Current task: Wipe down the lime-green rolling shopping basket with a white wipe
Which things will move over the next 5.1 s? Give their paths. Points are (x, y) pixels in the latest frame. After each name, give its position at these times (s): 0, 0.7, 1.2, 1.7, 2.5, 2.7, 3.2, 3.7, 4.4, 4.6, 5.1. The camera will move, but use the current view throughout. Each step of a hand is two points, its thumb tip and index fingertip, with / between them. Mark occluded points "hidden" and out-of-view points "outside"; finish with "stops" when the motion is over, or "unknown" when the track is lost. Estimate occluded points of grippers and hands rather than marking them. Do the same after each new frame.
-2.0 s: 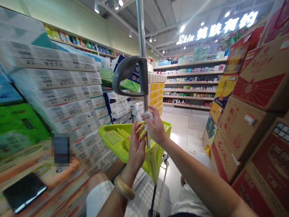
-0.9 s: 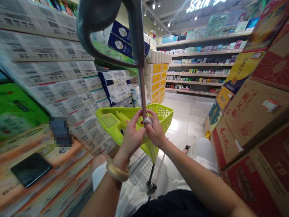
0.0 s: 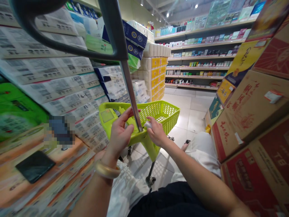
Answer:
white wipe: (148, 125) (148, 133) (151, 141) (150, 135) (141, 131) hidden hidden hidden (142, 132) (147, 130) (151, 129)
left hand: (135, 125)/(134, 106) (141, 128)/(129, 116) (139, 130)/(130, 119) (139, 130)/(129, 118) (134, 131)/(132, 122) stops
right hand: (148, 130)/(144, 119) (143, 136)/(144, 118) (140, 137)/(139, 139) (145, 135)/(139, 129) (144, 136)/(138, 127) (139, 138)/(134, 130) (139, 139)/(134, 129) (140, 139)/(134, 128) (146, 138)/(140, 129) (149, 136)/(143, 128) (154, 135)/(147, 127)

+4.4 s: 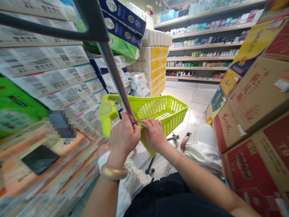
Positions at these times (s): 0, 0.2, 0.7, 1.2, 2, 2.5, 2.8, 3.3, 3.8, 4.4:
white wipe: (143, 125) (148, 123) (152, 122) (150, 123) (147, 124) (146, 124) (140, 126) (142, 126) (143, 126) (146, 126)
left hand: (133, 124)/(130, 114) (134, 124)/(130, 114) (134, 124)/(130, 114) (132, 124)/(129, 114) (131, 124)/(126, 113) (132, 123)/(124, 113) (132, 122)/(124, 113) (131, 122)/(123, 115) (127, 122)/(119, 115) (127, 123)/(120, 115)
right hand: (147, 131)/(140, 122) (150, 129)/(144, 121) (154, 128)/(148, 120) (153, 129)/(146, 121) (143, 132)/(137, 124) (149, 130)/(143, 122) (145, 132)/(138, 124) (142, 134)/(135, 125) (147, 132)/(142, 124) (150, 132)/(144, 124)

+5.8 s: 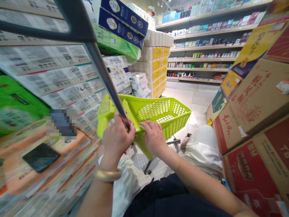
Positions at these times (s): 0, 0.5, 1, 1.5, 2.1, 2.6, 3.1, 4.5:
white wipe: (142, 127) (140, 127) hidden hidden (146, 133) (147, 136) (142, 134) (164, 128)
right hand: (146, 133)/(139, 125) (145, 134)/(138, 125) (142, 135)/(135, 126) (142, 137)/(134, 127) (150, 137)/(144, 132) (149, 139)/(144, 131) (144, 137)/(136, 130) (164, 130)/(160, 124)

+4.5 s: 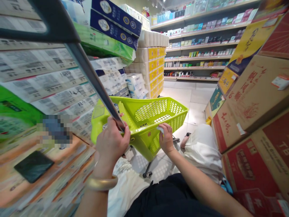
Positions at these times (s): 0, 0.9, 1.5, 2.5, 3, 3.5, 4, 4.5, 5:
white wipe: (161, 129) (149, 139) (156, 135) (149, 142) (149, 141) (149, 144) (149, 140) (150, 137) (157, 133)
left hand: (126, 126)/(118, 119) (126, 125)/(118, 117) (127, 125)/(118, 116) (146, 134)/(147, 123) (145, 136)/(148, 124) (144, 137)/(147, 124) (144, 138)/(147, 125) stops
right hand: (161, 131)/(157, 126) (150, 139)/(147, 137) (155, 136)/(152, 132) (146, 142)/(145, 133) (147, 142)/(144, 134) (146, 145)/(144, 137) (149, 144)/(147, 135) (153, 139)/(150, 135) (158, 135)/(154, 131)

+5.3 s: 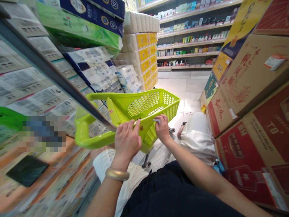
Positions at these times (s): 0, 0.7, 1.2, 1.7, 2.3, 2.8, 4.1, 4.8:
lime-green rolling shopping basket: (134, 114) (133, 114) (133, 115) (134, 115) (134, 115) (137, 114) (141, 111) (143, 108)
white wipe: (157, 121) (149, 118) (151, 116) (150, 117) (147, 118) (155, 115) (148, 115) (145, 113)
left hand: (136, 134)/(140, 120) (136, 135)/(138, 121) (135, 135)/(138, 122) (134, 134)/(137, 123) (133, 132)/(136, 123) (132, 131)/(136, 122) (136, 123)/(137, 119) (135, 118)/(137, 115)
right hand: (157, 124)/(153, 121) (149, 120)/(144, 116) (150, 118)/(145, 115) (150, 119)/(145, 117) (148, 121)/(143, 118) (156, 118)/(151, 115) (152, 120)/(146, 114) (149, 118)/(142, 112)

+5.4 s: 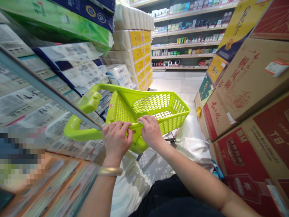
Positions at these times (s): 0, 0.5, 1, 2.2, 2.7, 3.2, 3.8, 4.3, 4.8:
white wipe: (140, 121) (147, 120) (161, 116) (166, 115) (154, 117) (147, 118) (142, 118) (161, 116) (147, 118)
right hand: (145, 127)/(138, 120) (151, 125)/(145, 118) (162, 122)/(157, 115) (166, 120)/(161, 114) (158, 121)/(152, 116) (150, 123)/(144, 118) (145, 123)/(140, 117) (163, 120)/(158, 114) (150, 123)/(144, 117)

